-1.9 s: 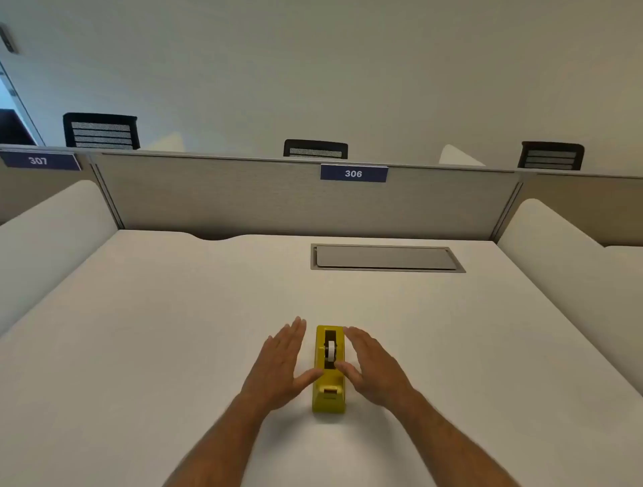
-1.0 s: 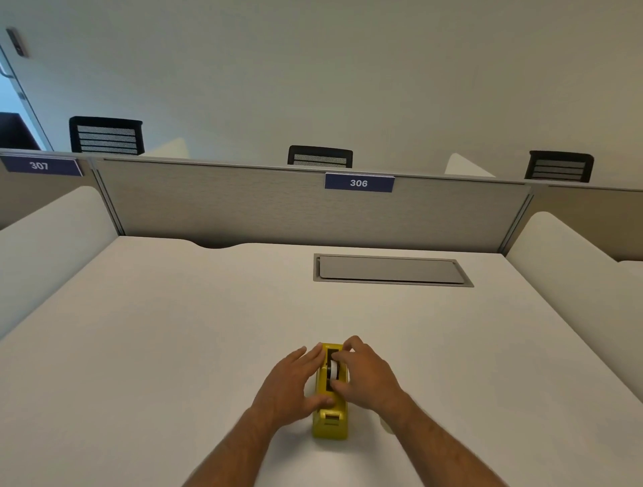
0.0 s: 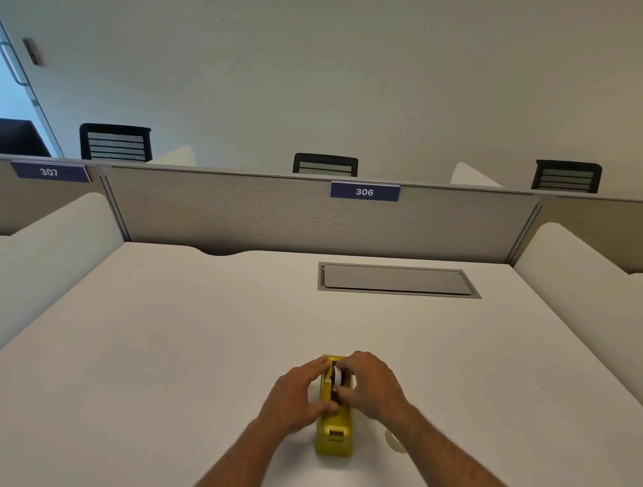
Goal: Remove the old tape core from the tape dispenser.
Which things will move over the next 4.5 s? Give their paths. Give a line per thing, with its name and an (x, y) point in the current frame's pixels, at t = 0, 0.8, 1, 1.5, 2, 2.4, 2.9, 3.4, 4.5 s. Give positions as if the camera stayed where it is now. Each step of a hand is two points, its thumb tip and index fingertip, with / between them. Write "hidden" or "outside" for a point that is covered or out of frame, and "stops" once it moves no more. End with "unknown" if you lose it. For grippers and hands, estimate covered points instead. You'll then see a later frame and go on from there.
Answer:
empty white tape core: (338, 378) (335, 378) (334, 377) (339, 370) (342, 368) (346, 369) (348, 369) (352, 372) (383, 404)
black tape spindle hub: (343, 378) (340, 379) (340, 378) (345, 370) (337, 367) (348, 371) (347, 371) (350, 372) (339, 365)
left hand: (340, 408)/(330, 357) (340, 404)/(330, 354) (340, 402)/(331, 354) (341, 394)/(336, 351) (336, 375)/(343, 354) (352, 376)/(353, 354) (343, 367)/(347, 352) (347, 377)/(352, 355) (345, 374)/(340, 358)
right hand: (334, 383)/(336, 373) (330, 391)/(331, 366) (329, 387)/(331, 367) (330, 384)/(331, 359) (351, 378)/(342, 359) (347, 376)/(345, 358) (349, 372)/(348, 362) (357, 366)/(350, 357) (385, 396)/(392, 400)

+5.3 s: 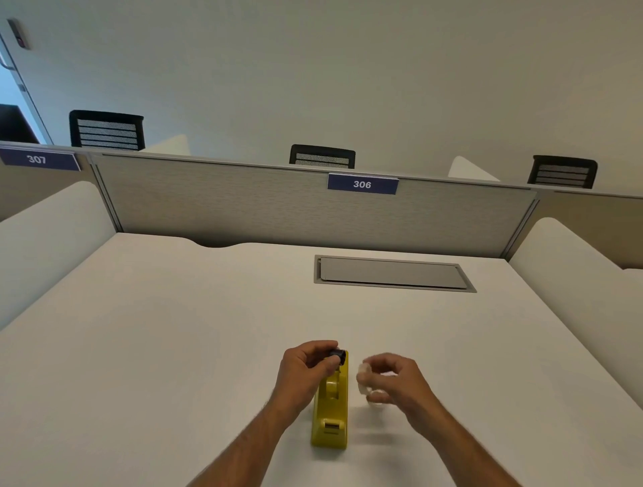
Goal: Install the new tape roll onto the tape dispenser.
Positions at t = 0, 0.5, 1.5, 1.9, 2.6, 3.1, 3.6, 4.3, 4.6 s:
full roll of clear tape: (364, 379) (348, 358) (343, 357) (342, 358) (344, 360) (335, 350) (337, 365) (335, 370) (336, 370)
black tape spindle hub: (339, 356) (338, 355) (345, 358) (345, 359) (347, 360) (340, 350) (332, 364) (331, 371) (331, 371)
left hand: (335, 360)/(336, 344) (341, 354)/(343, 340) (345, 354)/(349, 342) (341, 348)/(352, 345) (344, 352)/(358, 350) (339, 345)/(351, 350) (323, 366)/(334, 349) (324, 366)/(323, 332) (327, 367)/(325, 333)
right hand: (357, 379)/(364, 368) (342, 361)/(350, 342) (351, 359)/(351, 349) (349, 358)/(348, 348) (352, 359)/(348, 350) (341, 359)/(340, 350) (344, 367)/(336, 362) stops

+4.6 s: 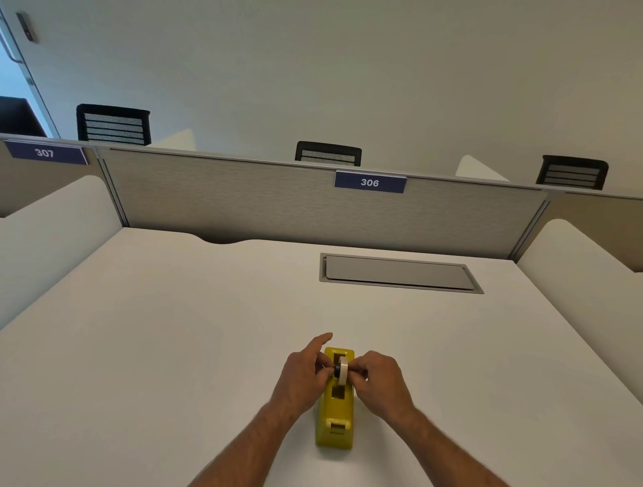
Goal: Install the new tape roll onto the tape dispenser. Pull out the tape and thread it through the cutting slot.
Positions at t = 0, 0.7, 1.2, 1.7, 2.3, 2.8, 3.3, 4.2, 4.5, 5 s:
left hand: (334, 367)/(332, 332) (339, 367)/(333, 329) (335, 384)/(339, 346) (342, 397)/(332, 347) (346, 391)/(340, 355) stops
right hand: (347, 365)/(344, 363) (348, 377)/(341, 375) (350, 390)/(347, 381) (341, 379)/(339, 353) (338, 386)/(336, 363) (342, 375)/(336, 369) (338, 379)/(336, 374) (337, 374)/(336, 371) stops

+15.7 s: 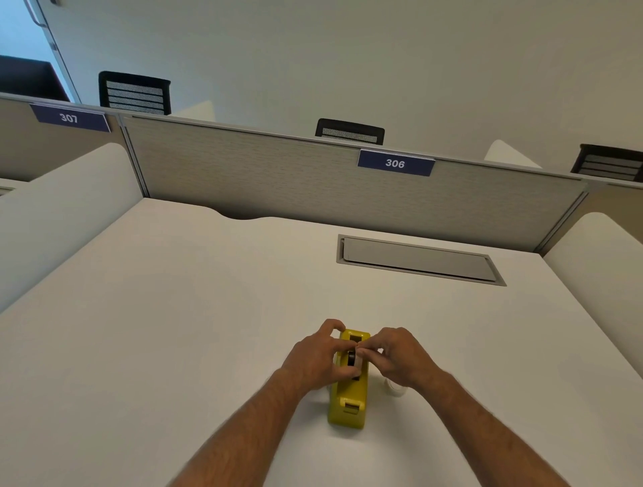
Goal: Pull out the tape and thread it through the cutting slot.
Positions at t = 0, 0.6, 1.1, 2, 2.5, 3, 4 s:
left hand: (362, 370)/(358, 345) (362, 370)/(357, 345) (362, 371)/(355, 347) (362, 371)/(355, 347) (361, 373)/(356, 344) (363, 370)/(358, 344) (353, 392)/(355, 330)
right hand: (357, 350)/(354, 349) (358, 354)/(354, 350) (362, 365)/(359, 357) (357, 358)/(363, 358) (357, 351)/(362, 349) (356, 362)/(360, 357) (350, 379)/(355, 375)

